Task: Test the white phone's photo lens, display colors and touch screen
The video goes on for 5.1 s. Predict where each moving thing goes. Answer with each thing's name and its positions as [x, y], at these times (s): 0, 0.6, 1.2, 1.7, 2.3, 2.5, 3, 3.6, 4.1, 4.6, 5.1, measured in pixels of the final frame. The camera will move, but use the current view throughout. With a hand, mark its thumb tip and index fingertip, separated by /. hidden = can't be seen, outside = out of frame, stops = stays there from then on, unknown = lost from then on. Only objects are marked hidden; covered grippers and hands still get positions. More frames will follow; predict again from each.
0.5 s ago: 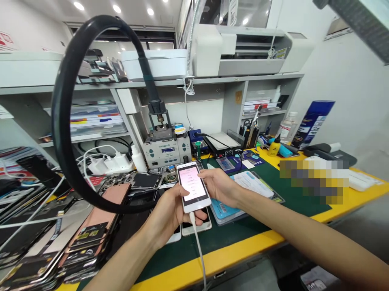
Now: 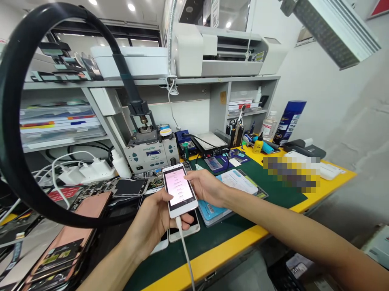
left hand: [175, 196]/[180, 191] [171, 200]/[183, 191] [170, 198]/[185, 191] [177, 203]/[183, 186] [173, 188]/[184, 188] [176, 197]/[182, 186] [169, 201]/[182, 192] stops
right hand: [184, 179]/[175, 181] [181, 182]/[175, 182] [185, 188]/[174, 179] [183, 182]/[174, 180] [185, 195]/[172, 180] [185, 194]/[172, 180] [186, 206]/[170, 182] [185, 202]/[170, 180] [183, 192]/[171, 181] stops

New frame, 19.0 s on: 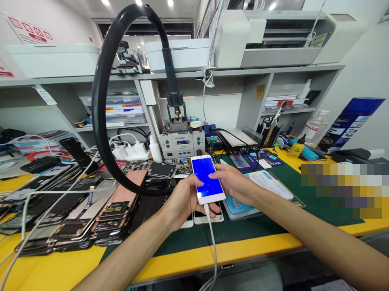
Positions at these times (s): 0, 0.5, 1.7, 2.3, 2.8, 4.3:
left hand: [203, 183]/[212, 184] [203, 183]/[212, 180] [209, 185]/[209, 177] [213, 184]/[207, 178] [206, 184]/[208, 176] [195, 168]/[212, 171]
right hand: [208, 175]/[201, 169] [208, 176]/[201, 168] [210, 171]/[203, 170] [213, 169]/[206, 173] [214, 171]/[203, 170] [211, 183]/[201, 167]

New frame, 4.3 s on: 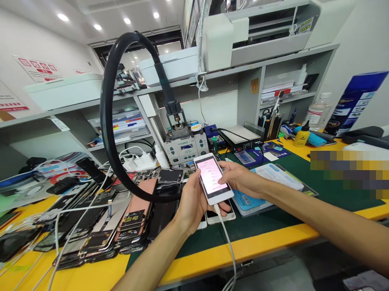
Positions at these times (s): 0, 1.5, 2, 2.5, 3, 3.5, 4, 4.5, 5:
right hand: [218, 184]/[207, 169] [223, 185]/[205, 169] [222, 183]/[204, 168] [217, 175]/[205, 169] [218, 183]/[205, 169] [214, 172]/[206, 170] [215, 167]/[209, 171] [213, 175]/[206, 171] [215, 169]/[210, 171]

